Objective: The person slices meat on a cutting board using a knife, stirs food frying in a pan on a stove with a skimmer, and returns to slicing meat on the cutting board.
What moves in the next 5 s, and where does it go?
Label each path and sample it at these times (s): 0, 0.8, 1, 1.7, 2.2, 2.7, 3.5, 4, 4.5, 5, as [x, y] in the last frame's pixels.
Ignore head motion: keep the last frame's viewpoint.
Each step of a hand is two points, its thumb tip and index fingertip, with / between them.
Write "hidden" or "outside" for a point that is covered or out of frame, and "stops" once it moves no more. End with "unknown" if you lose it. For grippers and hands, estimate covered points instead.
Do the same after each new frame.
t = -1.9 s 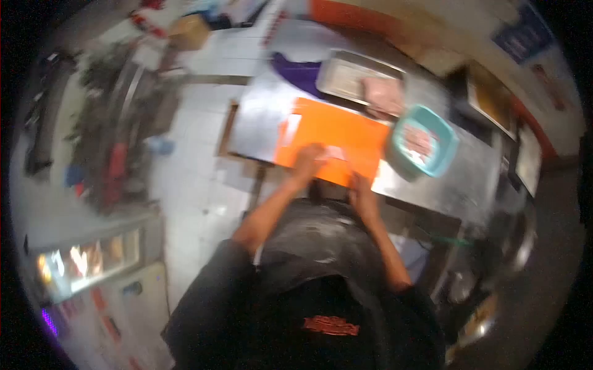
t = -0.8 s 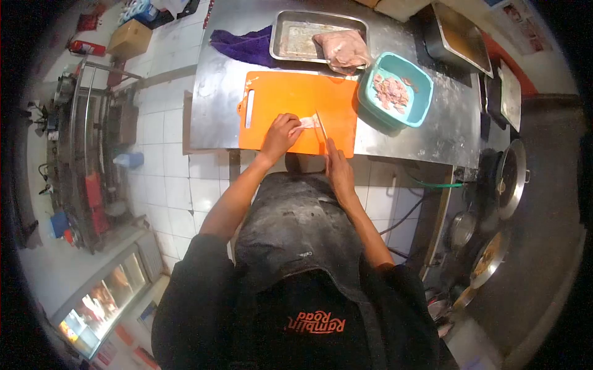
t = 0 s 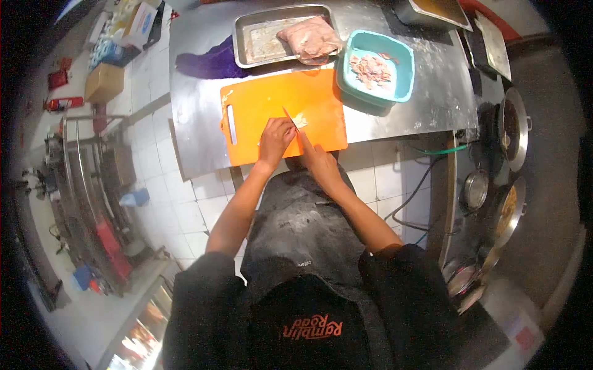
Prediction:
knife with pink handle: [299, 131] [308, 145] [314, 148] [288, 131] [299, 150] [308, 156] [283, 137] [290, 153] [300, 162] [280, 152]
left hand: [295, 130]/[293, 126] [295, 132]/[293, 125] [285, 133]/[280, 122] [286, 136]/[286, 130] [286, 133]/[285, 129] [286, 136]/[285, 129] [278, 140]/[277, 135] [278, 141]/[277, 137] [277, 144]/[275, 138] [270, 144]/[270, 140]
right hand: [308, 154]/[304, 131] [318, 171]/[314, 145] [321, 173]/[317, 149] [298, 158]/[294, 132] [308, 172]/[302, 147] [319, 187]/[314, 159] [291, 162]/[287, 137] [299, 175]/[292, 150] [309, 189]/[305, 162] [291, 177]/[285, 152]

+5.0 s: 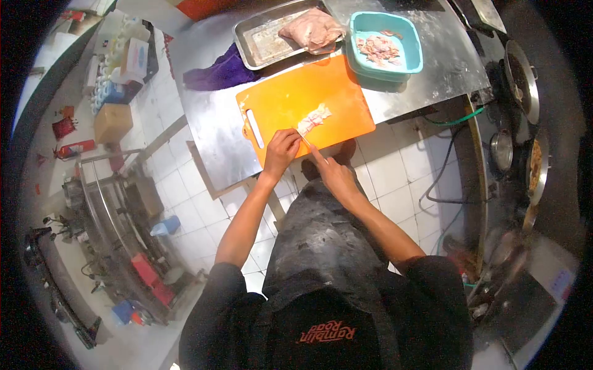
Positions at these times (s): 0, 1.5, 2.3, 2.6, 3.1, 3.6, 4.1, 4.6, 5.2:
knife with pink handle: [309, 146] [389, 114] [413, 108] [427, 103] [441, 106] [399, 106] [334, 95] stops
short strip of raw meat: [313, 119] [334, 116] [366, 94] [373, 41] hidden hidden hidden hidden hidden
clear plastic bag of raw meat: [312, 31] [312, 31] [312, 31] [312, 31] [313, 26] [318, 29] [311, 31] [304, 22] [301, 26]
left hand: [299, 140]/[298, 135] [334, 123]/[335, 114] [364, 96]/[365, 92] [370, 45]/[371, 37] [336, 32]/[336, 25] [325, 23]/[324, 21] [290, 67]/[287, 68] [253, 115]/[252, 113] [260, 109]/[260, 106]
right hand: [325, 170]/[315, 146] [397, 134]/[395, 115] [427, 119]/[421, 102] [439, 114]/[434, 97] [452, 122]/[451, 105] [422, 118]/[411, 107] [331, 54]/[323, 34] [285, 22]/[279, 13] [273, 25]/[276, 23]

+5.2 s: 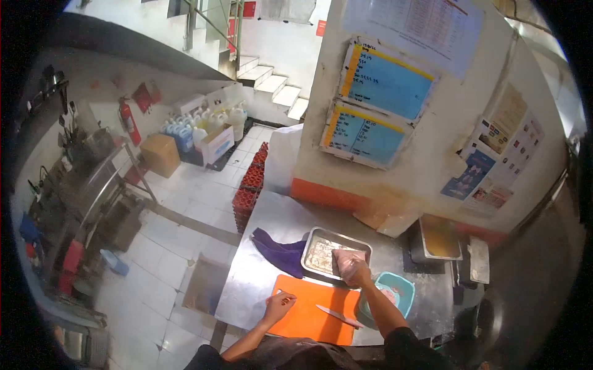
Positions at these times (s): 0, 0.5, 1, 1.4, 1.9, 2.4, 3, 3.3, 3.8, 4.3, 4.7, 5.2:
knife with pink handle: [339, 316] [339, 316] [339, 316] [339, 316] [339, 316] [337, 314] [353, 322] [348, 326] [365, 336] [343, 338] stops
clear plastic bag of raw meat: [350, 265] [351, 263] [357, 256] [350, 276] stops
handful of raw meat strips: hidden hidden [378, 241] [378, 257] [303, 306] [310, 304] stops
long strip of raw meat: hidden hidden hidden hidden hidden hidden hidden [298, 321] [345, 332] [342, 334] [343, 333] [335, 332]
left hand: [295, 300]/[294, 298] [297, 299]/[296, 297] [289, 307]/[288, 305] [281, 307]/[281, 306] [275, 315]/[275, 313] [306, 325]/[309, 298] [315, 300]/[307, 284] [295, 323]/[292, 315] [335, 326]/[336, 321] [327, 334]/[326, 332] [325, 329]/[326, 323] [318, 329]/[315, 326]
right hand: [341, 260]/[343, 260] [339, 261]/[341, 267] [380, 249]/[377, 238] [388, 266]/[379, 253] [309, 316]/[305, 305] [338, 307]/[339, 304] [359, 336]/[362, 330] [356, 339]/[359, 332] [371, 348]/[373, 341] [353, 349]/[352, 344] stops

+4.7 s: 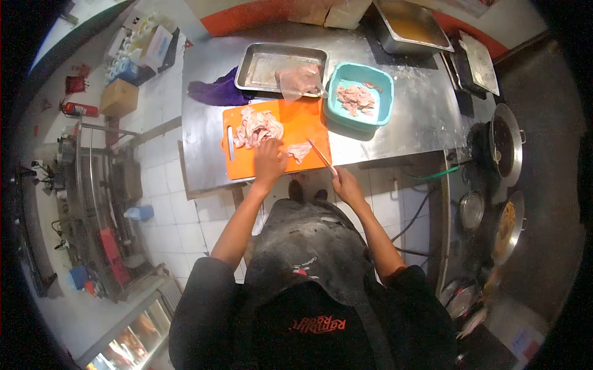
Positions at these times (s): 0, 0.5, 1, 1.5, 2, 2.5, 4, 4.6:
long strip of raw meat: [297, 151] [293, 152] [271, 149] [303, 146] [290, 153] [301, 149] [277, 153] [292, 147]
left hand: [285, 152]/[282, 144] [280, 156]/[276, 152] [275, 148]/[275, 143] [289, 152]/[293, 146] [281, 162]/[281, 156] [311, 154]/[299, 138] [225, 157]/[226, 151] [294, 154]/[293, 150]
right hand: [334, 176]/[333, 167] [334, 177]/[333, 168] [337, 176]/[337, 168] [339, 173]/[339, 164] [325, 176]/[325, 165] [333, 175]/[333, 171] [329, 175]/[331, 167] [322, 184]/[320, 162]

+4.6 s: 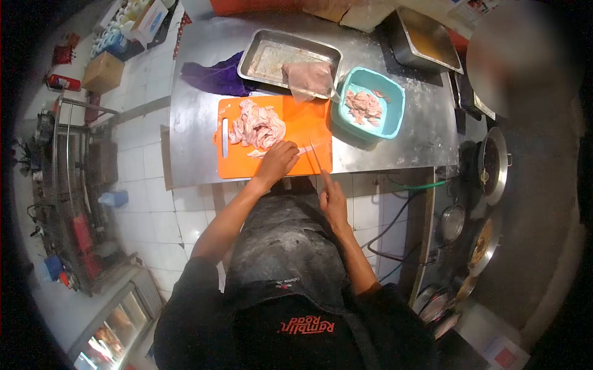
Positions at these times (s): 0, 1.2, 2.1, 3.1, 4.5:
knife with pink handle: [321, 168] [302, 162] [308, 173] [311, 179] [306, 165]
long strip of raw meat: [296, 151] [299, 151] [304, 154] stops
right hand: [323, 192]/[325, 170] [303, 188]/[309, 165] [308, 196]/[314, 175] [308, 203]/[317, 182] [302, 180]/[306, 165]

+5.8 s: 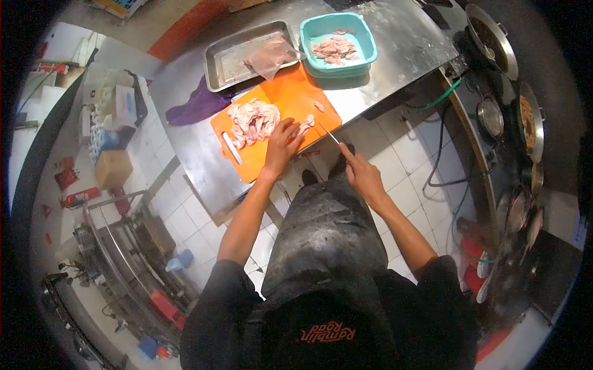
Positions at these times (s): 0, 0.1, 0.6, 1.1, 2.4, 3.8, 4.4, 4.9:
knife with pink handle: [337, 142] [328, 139] [304, 135] [299, 130] [321, 136] [306, 155] [320, 133] [337, 122]
long strip of raw meat: [305, 125] [304, 126] [303, 125] [304, 124] [292, 135] [292, 135] [284, 138] [302, 126]
left hand: [302, 135]/[299, 126] [300, 135]/[296, 128] [299, 138]/[298, 134] [300, 139]/[298, 134] [291, 142]/[287, 136] [290, 141]/[289, 137] [279, 143]/[274, 136] [300, 132]/[299, 128]
right hand: [348, 168]/[341, 144] [338, 166]/[333, 141] [311, 158]/[306, 134] [307, 150]/[301, 127] [334, 162]/[326, 137] [315, 182]/[309, 156] [327, 158]/[324, 134] [343, 150]/[344, 128]

